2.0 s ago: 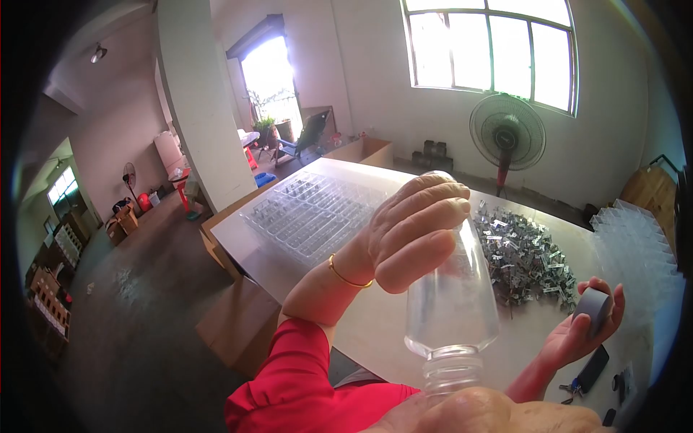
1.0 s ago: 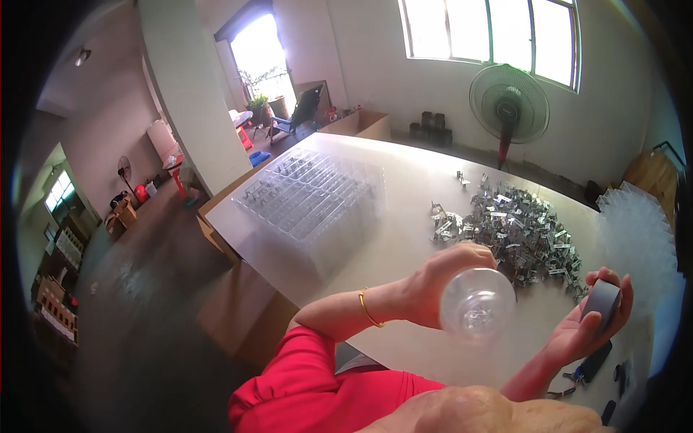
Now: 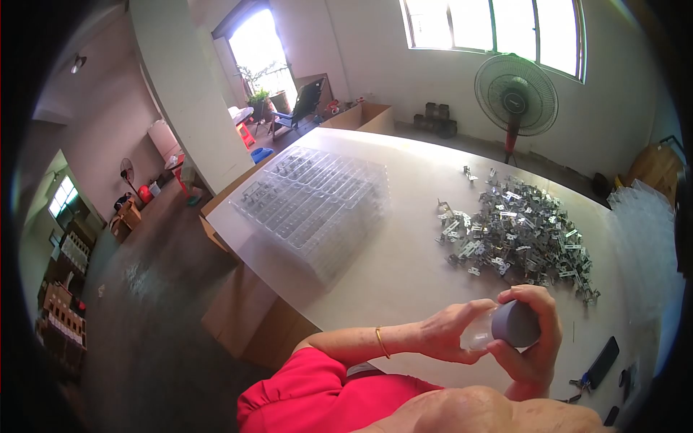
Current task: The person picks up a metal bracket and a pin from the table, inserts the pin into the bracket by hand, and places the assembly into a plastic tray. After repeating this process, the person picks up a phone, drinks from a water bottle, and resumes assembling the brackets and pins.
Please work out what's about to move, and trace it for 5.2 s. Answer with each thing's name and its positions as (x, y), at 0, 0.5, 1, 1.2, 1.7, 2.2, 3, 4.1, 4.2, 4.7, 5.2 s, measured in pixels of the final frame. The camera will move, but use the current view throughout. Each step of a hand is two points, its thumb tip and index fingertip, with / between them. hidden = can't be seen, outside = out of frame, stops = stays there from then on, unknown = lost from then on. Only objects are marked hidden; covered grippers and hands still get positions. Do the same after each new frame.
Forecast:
clear plastic water bottle: (481, 330) (478, 330) (475, 339) (475, 338) (476, 326) (491, 308) (637, 370) (619, 390) stops
grey bottle cap: (515, 324) (512, 318) (511, 332) (511, 329) (509, 316) (524, 289) hidden hidden hidden hidden hidden
left hand: (484, 352)/(497, 304) (484, 351)/(493, 300) (482, 358)/(495, 309) (482, 357)/(494, 308) (486, 346)/(484, 294) (490, 335)/(486, 275) (473, 302)/(479, 286) (466, 296)/(467, 291) (467, 294)/(466, 288) (464, 288)/(463, 283) (466, 288)/(465, 285)
right hand: (482, 347)/(515, 294) (506, 350)/(523, 290) (496, 370)/(538, 275) (495, 363)/(535, 275) (478, 350)/(530, 268) (478, 321)/(509, 270) (635, 359)/(649, 359) (609, 349)/(621, 347) (591, 332)/(596, 328) (525, 298)/(528, 295) (524, 302)/(527, 300)

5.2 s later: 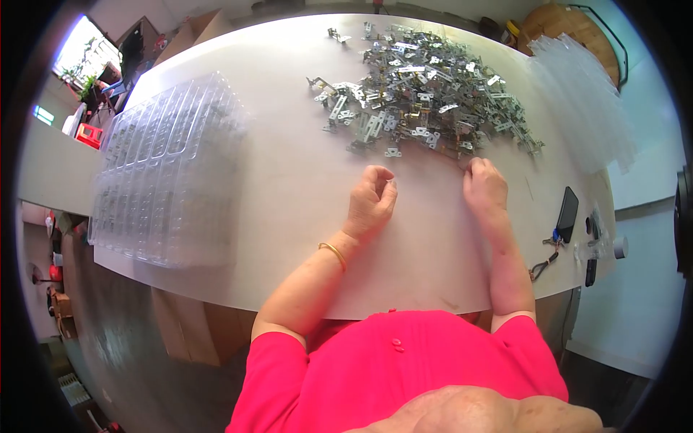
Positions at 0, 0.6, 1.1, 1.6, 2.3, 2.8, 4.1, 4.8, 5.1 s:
thin metal pin: (463, 167) (445, 185) (404, 189) (399, 187) (403, 181) (403, 181) (414, 167) stops
slotted metal bracket: (317, 84) (317, 84) (317, 84) (317, 84) (321, 84) (312, 77) (397, 167) stops
left hand: (394, 183)/(391, 178) (394, 187)/(393, 182) (397, 183)/(395, 182) (398, 182)/(394, 182) (323, 82)/(311, 90) (328, 77)/(315, 88) (392, 163)/(400, 175) (397, 164)/(399, 178) (399, 169)/(400, 181)
right hand: (469, 172)/(472, 170) (454, 188)/(458, 187) (412, 195)/(416, 190) (402, 191)/(405, 188) (410, 189)/(413, 184) (411, 187)/(414, 184) (421, 176)/(419, 177) stops

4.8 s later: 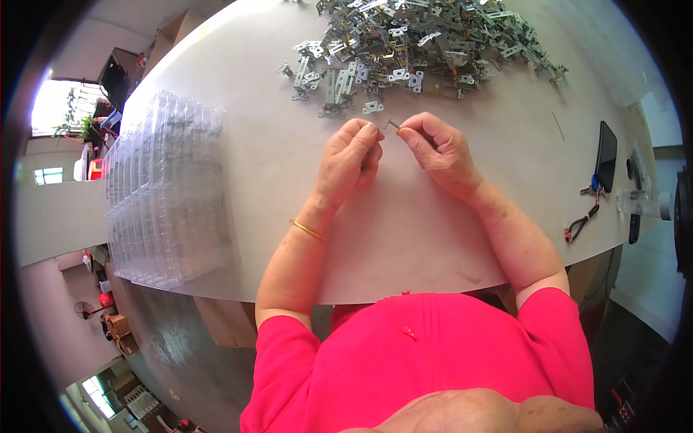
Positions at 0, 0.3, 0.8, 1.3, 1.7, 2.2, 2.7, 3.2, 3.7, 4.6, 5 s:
thin metal pin: (393, 124) (393, 126) (392, 131) (418, 108) (397, 122) (393, 123) (392, 126) (405, 121) (377, 135) (382, 122) (381, 122)
slotted metal bracket: (378, 130) (379, 131) (386, 133) (376, 121) (372, 118) (380, 125) (392, 137) (410, 162) (372, 143) (333, 104) (359, 115)
left hand: (370, 124)/(379, 139) (375, 129)/(381, 143) (389, 139)/(391, 146) (361, 121)/(373, 134) (357, 121)/(371, 133) (363, 123)/(377, 137) (379, 133)/(386, 147) (398, 154)/(401, 168) (360, 124)/(381, 148) (334, 117)/(349, 101) (347, 121)/(359, 120)
right hand: (403, 135)/(404, 135) (402, 136)/(406, 138) (399, 139)/(399, 135) (418, 120)/(417, 123) (404, 133)/(402, 134) (402, 134)/(402, 135) (407, 129)/(398, 132) (413, 124)/(403, 131) (390, 145)/(387, 141) (389, 128)/(381, 128) (389, 132)/(387, 136)

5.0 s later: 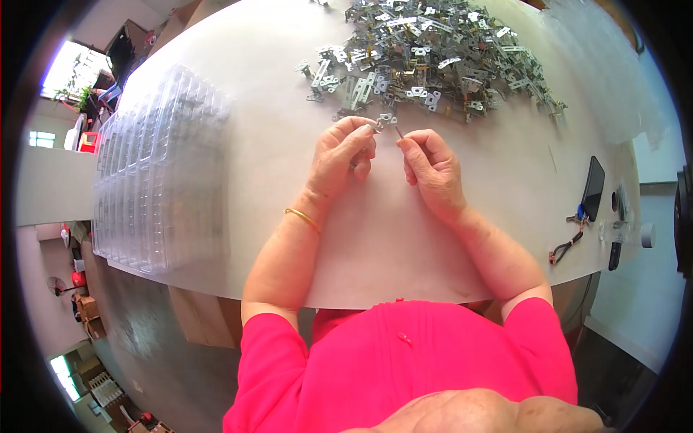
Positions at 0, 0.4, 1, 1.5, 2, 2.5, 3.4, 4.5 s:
thin metal pin: (398, 133) (395, 134) (395, 133) (396, 134) (411, 127) (400, 132) stops
slotted metal bracket: (380, 123) (383, 130) (383, 130) (391, 138) (402, 151) (379, 128) (384, 134) (386, 142)
left hand: (366, 128)/(376, 129) (372, 129)/(379, 129) (375, 129)/(379, 130) (384, 138)/(384, 135) (389, 148)/(389, 143) (366, 125)/(377, 126) (371, 129)/(379, 131) (390, 151)/(380, 137)
right hand: (404, 144)/(402, 147) (403, 145)/(401, 150) (402, 147)/(403, 151) (404, 144)/(404, 139) (412, 140)/(412, 136) (405, 142)/(403, 145) (408, 139)/(402, 136) (407, 144)/(403, 139)

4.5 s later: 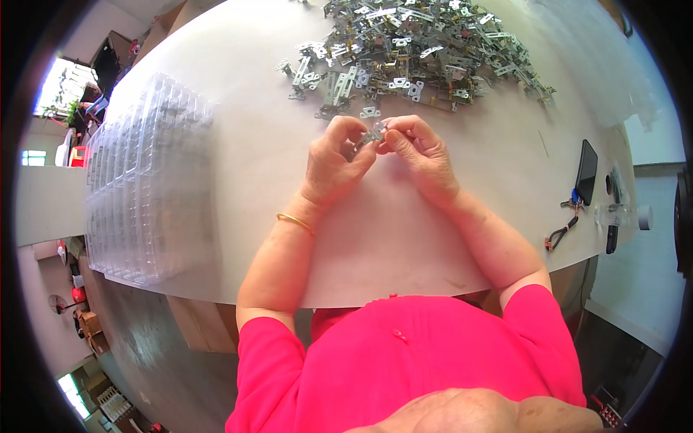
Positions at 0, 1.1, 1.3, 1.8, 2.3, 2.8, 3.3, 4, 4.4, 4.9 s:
thin metal pin: (382, 129) (379, 127) (380, 126) (385, 128) (396, 115) (397, 117) (404, 112) (396, 110) (395, 111) (392, 114)
slotted metal bracket: (370, 136) (366, 125) (368, 121) (372, 123) (380, 132) (385, 132) (354, 115) (62, 227) (78, 232) (89, 226)
left hand: (374, 145)/(364, 131) (373, 142)/(358, 94) (375, 145)/(363, 95) (376, 148)/(370, 100) (372, 148)/(373, 122) (383, 145)/(374, 135) (351, 135)/(333, 131) (67, 241)/(69, 243) (81, 241)/(82, 246) (94, 232)/(93, 236)
right hand: (391, 136)/(387, 131) (389, 136)/(387, 130) (390, 139)/(390, 133) (390, 141)/(393, 137) (403, 123)/(399, 117) (405, 121)/(400, 120) (411, 121)/(404, 116) (403, 117)/(398, 118) unknown

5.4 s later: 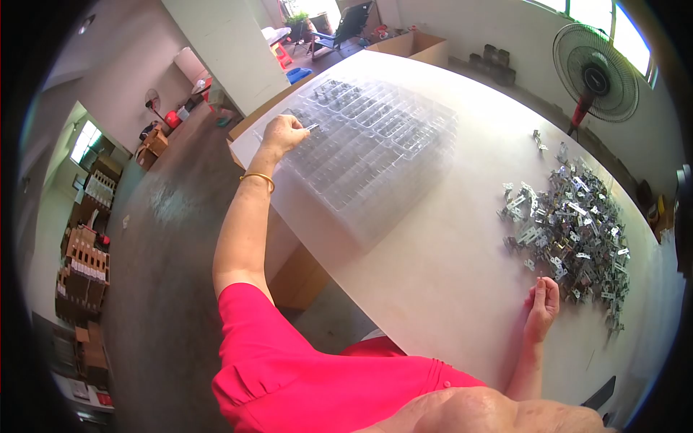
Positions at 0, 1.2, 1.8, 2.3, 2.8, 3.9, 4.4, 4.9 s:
thin metal pin: (540, 276) (542, 278) (544, 279) (556, 279) (546, 279) (535, 277) stops
slotted metal bracket: hidden (523, 206) (528, 221) (521, 292) (532, 270) (531, 268) (529, 274) (528, 274)
left hand: (307, 134)/(300, 133) (526, 233)/(513, 228) (529, 231)/(520, 227) (531, 278)/(527, 282) (526, 268)/(520, 274) (527, 268)/(520, 268) (526, 274)/(521, 267) (525, 279)/(525, 271)
right hand: (542, 282)/(541, 280) (543, 283)/(540, 282) (544, 283)/(541, 282) (556, 287)/(554, 281) (545, 285)/(543, 283) (535, 286)/(533, 287) stops

